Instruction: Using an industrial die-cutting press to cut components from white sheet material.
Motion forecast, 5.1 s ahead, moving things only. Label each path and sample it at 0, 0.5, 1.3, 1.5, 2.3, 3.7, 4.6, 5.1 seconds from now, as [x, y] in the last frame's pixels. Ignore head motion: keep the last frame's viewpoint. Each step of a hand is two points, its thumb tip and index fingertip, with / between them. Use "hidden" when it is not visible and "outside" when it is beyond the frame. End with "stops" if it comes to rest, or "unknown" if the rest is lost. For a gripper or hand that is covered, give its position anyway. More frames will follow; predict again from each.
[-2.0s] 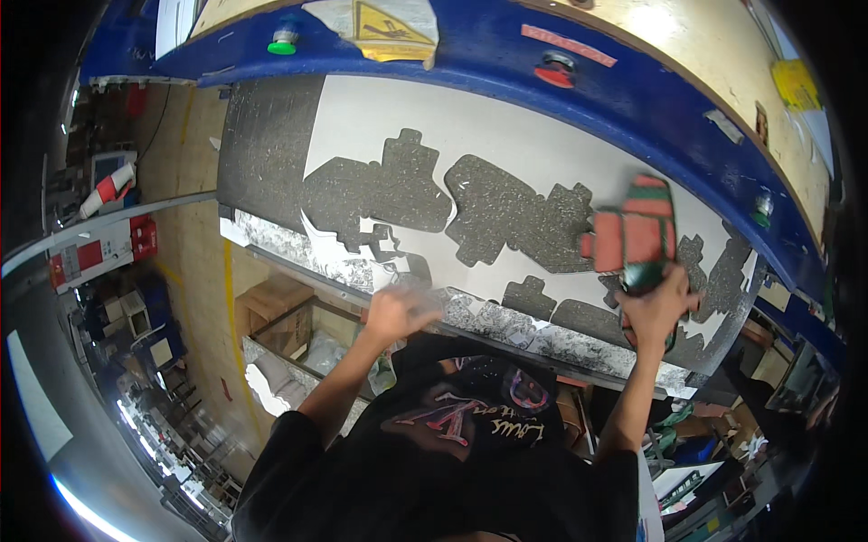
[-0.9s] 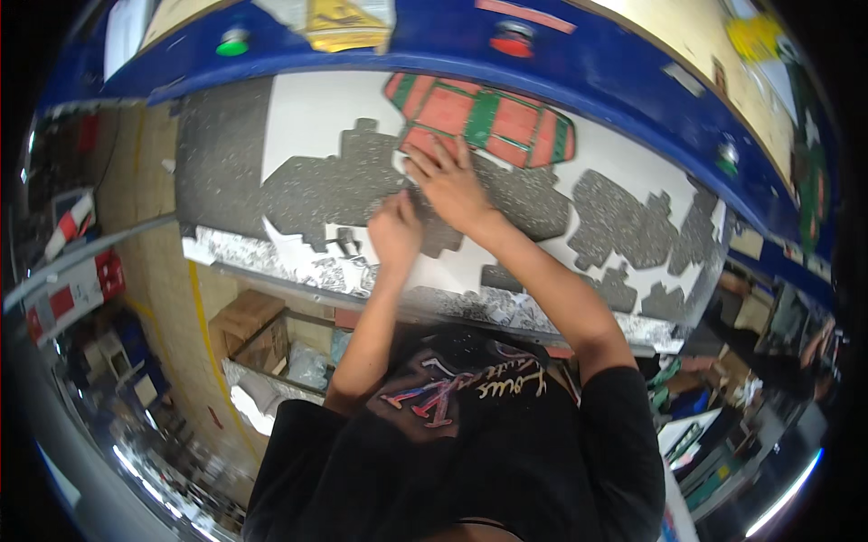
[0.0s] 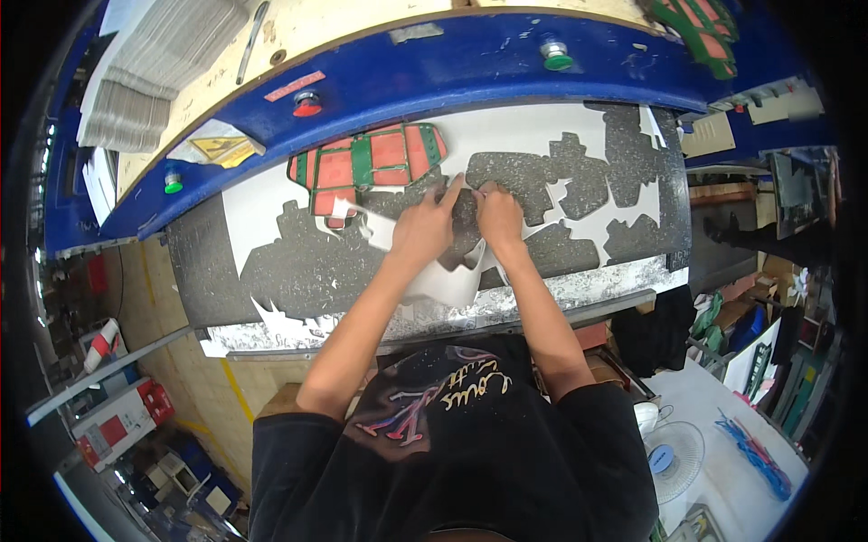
large jagged white offcut: [445, 280] [538, 258] [517, 276] [476, 310] [273, 307] hidden hidden hidden
pointed white offcut: [282, 325] [282, 325] [282, 325] [282, 325] [282, 325] [282, 325] [165, 309] hidden
left hand: [445, 215]/[453, 181] [460, 206]/[467, 185] [453, 208]/[448, 196] [435, 207]/[427, 197] [267, 338]/[248, 286] [272, 330]/[252, 311] [178, 303]/[174, 324] [243, 247]/[219, 242]
right hand: [477, 191]/[484, 194] [586, 205]/[604, 208] [568, 233]/[599, 211] [489, 274]/[492, 236] [255, 231]/[265, 213] [395, 289]/[408, 282] [393, 306]/[401, 291] [530, 223]/[548, 222]

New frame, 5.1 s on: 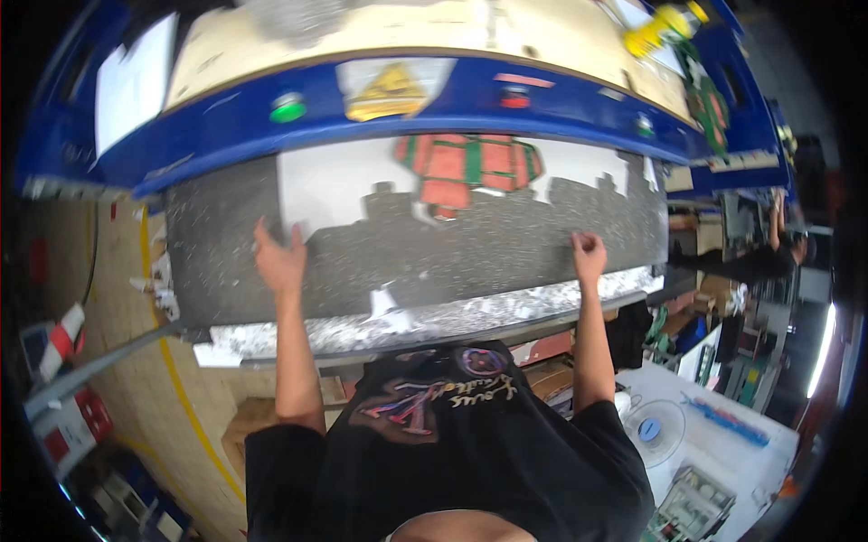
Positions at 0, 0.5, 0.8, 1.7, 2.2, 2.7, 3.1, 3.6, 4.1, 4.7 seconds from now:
large white sheet: [393, 163] [393, 163] [507, 167] [484, 205] [518, 184] [512, 184] [476, 168] [476, 168] [476, 168] [443, 182]
narrow white offcut strip: hidden hidden hidden [626, 262] [630, 237] [628, 324] [591, 302] [291, 229] hidden hidden
left hand: [293, 228]/[259, 218] [284, 230]/[246, 236] [259, 224]/[237, 246] [235, 236]/[205, 238] [614, 238]/[630, 222] [622, 224]/[629, 202] [622, 273]/[619, 246] [295, 235]/[288, 230] [238, 254]/[219, 247] [273, 254]/[253, 260]
right hand: [570, 235]/[580, 235] [631, 191]/[640, 195] [628, 167]/[646, 168] [627, 251]/[631, 252] [629, 232]/[631, 234] [640, 291]/[634, 295] [629, 290]/[619, 287] [500, 230]/[496, 216] [572, 238]/[577, 242] [549, 233]/[587, 211]

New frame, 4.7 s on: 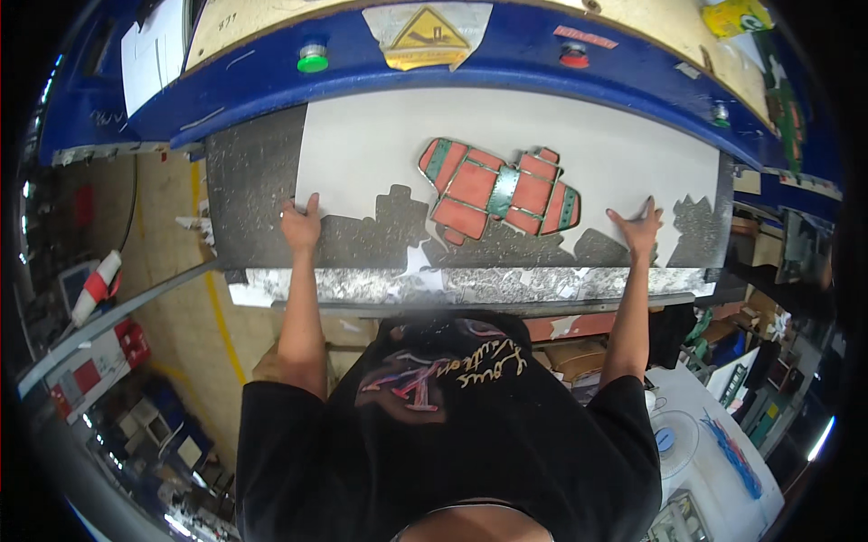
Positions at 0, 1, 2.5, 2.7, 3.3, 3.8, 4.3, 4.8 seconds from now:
red and green cutting die: [503, 191] [503, 191] [503, 191] [503, 191] [503, 191] [503, 191] [486, 192] [374, 178]
large white sheet: [502, 140] [518, 123] [518, 123] [518, 123] [522, 132] [513, 138] [479, 133] [487, 152]
small white scrap: [422, 267] [429, 288] [196, 236] hidden hidden hidden hidden hidden
left hand: [316, 198]/[295, 203] [418, 296]/[428, 280] [206, 226]/[193, 231] [216, 213]/[194, 219] [340, 240]/[301, 215] [332, 255]/[301, 231] [342, 253]/[316, 234] [374, 244]/[333, 214]
right hand: [608, 212]/[651, 196] [444, 301]/[455, 276] [380, 269]/[386, 243] [458, 271]/[468, 257] [557, 235]/[575, 226] [564, 234]/[585, 225] [518, 216]/[564, 186] [415, 204]/[440, 189]

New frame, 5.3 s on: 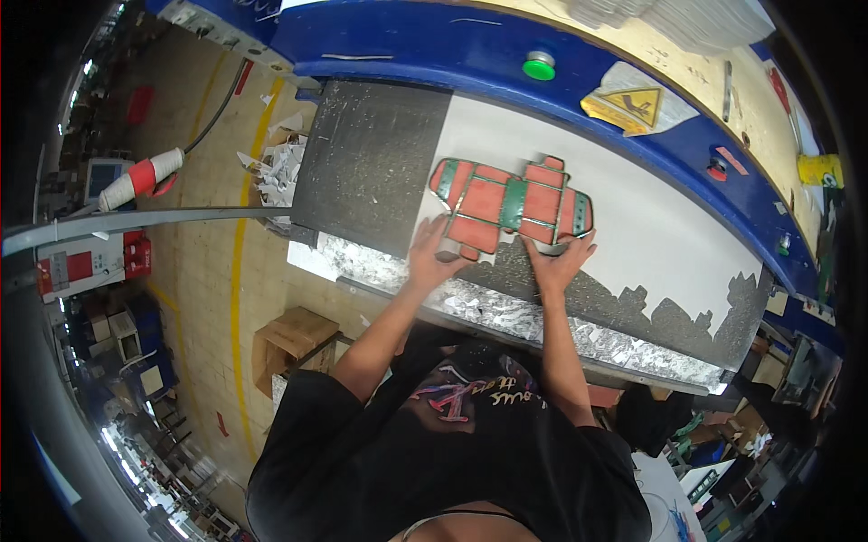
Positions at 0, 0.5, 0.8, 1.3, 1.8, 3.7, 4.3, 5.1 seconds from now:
left hand: [470, 259]/[445, 215] [477, 255]/[453, 212] [469, 256]/[450, 213] [470, 256]/[451, 214] [473, 255]/[452, 214] [458, 246]/[440, 206] [463, 254]/[443, 215] [474, 255]/[456, 214]

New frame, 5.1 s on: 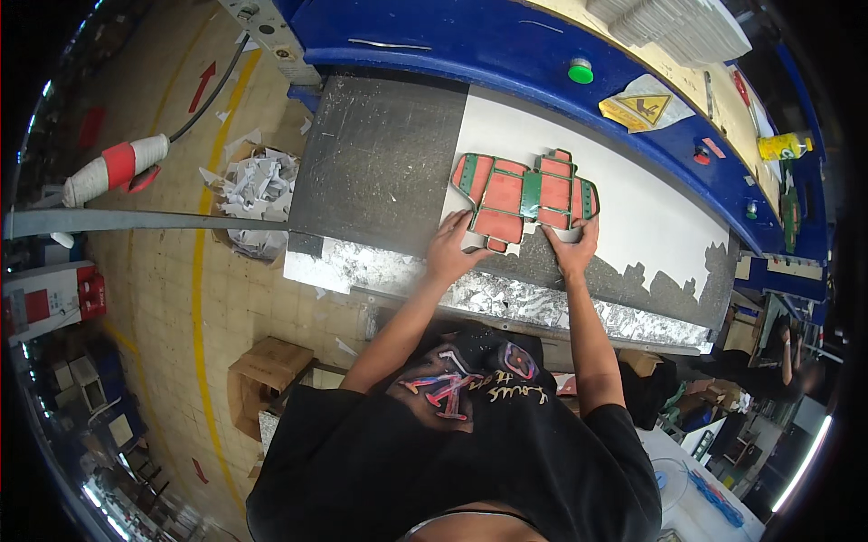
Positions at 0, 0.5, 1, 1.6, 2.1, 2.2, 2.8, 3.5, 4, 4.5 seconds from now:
left hand: [490, 251]/[470, 212] [488, 250]/[468, 210] [490, 250]/[470, 210] [488, 250]/[468, 211] [488, 250]/[468, 211] [488, 250]/[468, 211] [489, 251]/[469, 213] [490, 252]/[470, 212] [478, 250]/[462, 214] [508, 253]/[493, 237]
right hand: [547, 225]/[576, 226] [544, 226]/[572, 223] [546, 226]/[575, 223] [546, 225]/[575, 222] [546, 224]/[575, 225] [547, 224]/[575, 225] [545, 228]/[573, 225] [549, 225]/[576, 224] [548, 264]/[571, 256] [501, 326]/[514, 310]

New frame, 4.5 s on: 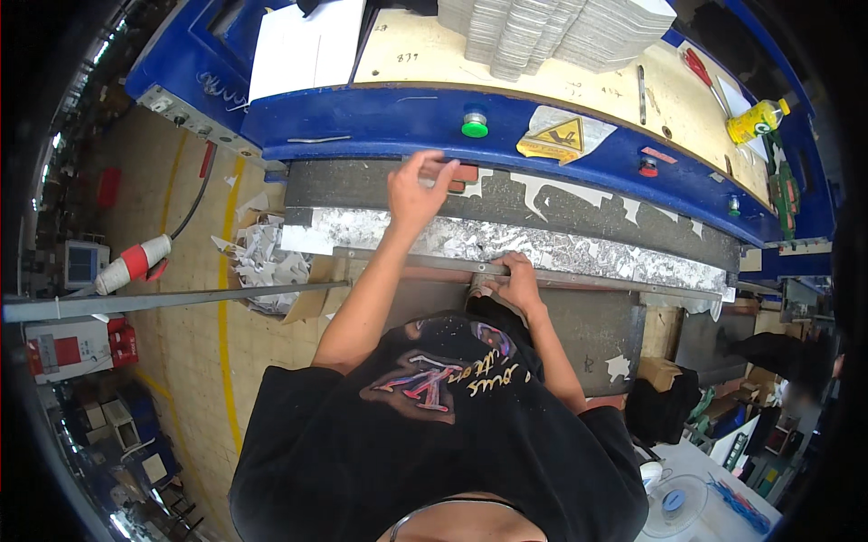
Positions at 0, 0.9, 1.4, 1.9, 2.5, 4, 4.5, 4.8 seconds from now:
red and green cutting die: [458, 172] [458, 172] [487, 150] [488, 155] [484, 152] [464, 168] stops
sliding press table with dark cutting mat: [522, 210] [507, 223] [507, 223] [507, 223] [507, 223] [508, 196] [513, 187] [513, 184]
left hand: [456, 167]/[441, 158] [461, 213]/[439, 192] [470, 211]/[453, 191] [468, 211]/[452, 191] [461, 205]/[442, 184] [431, 259]/[422, 241] stops
right hand: [486, 285]/[496, 266] [525, 190]/[548, 172] [523, 188]/[544, 178] [522, 190]/[543, 178] [512, 182]/[534, 170] [481, 276]/[491, 251] [481, 261]/[493, 245] [483, 262]/[494, 248]

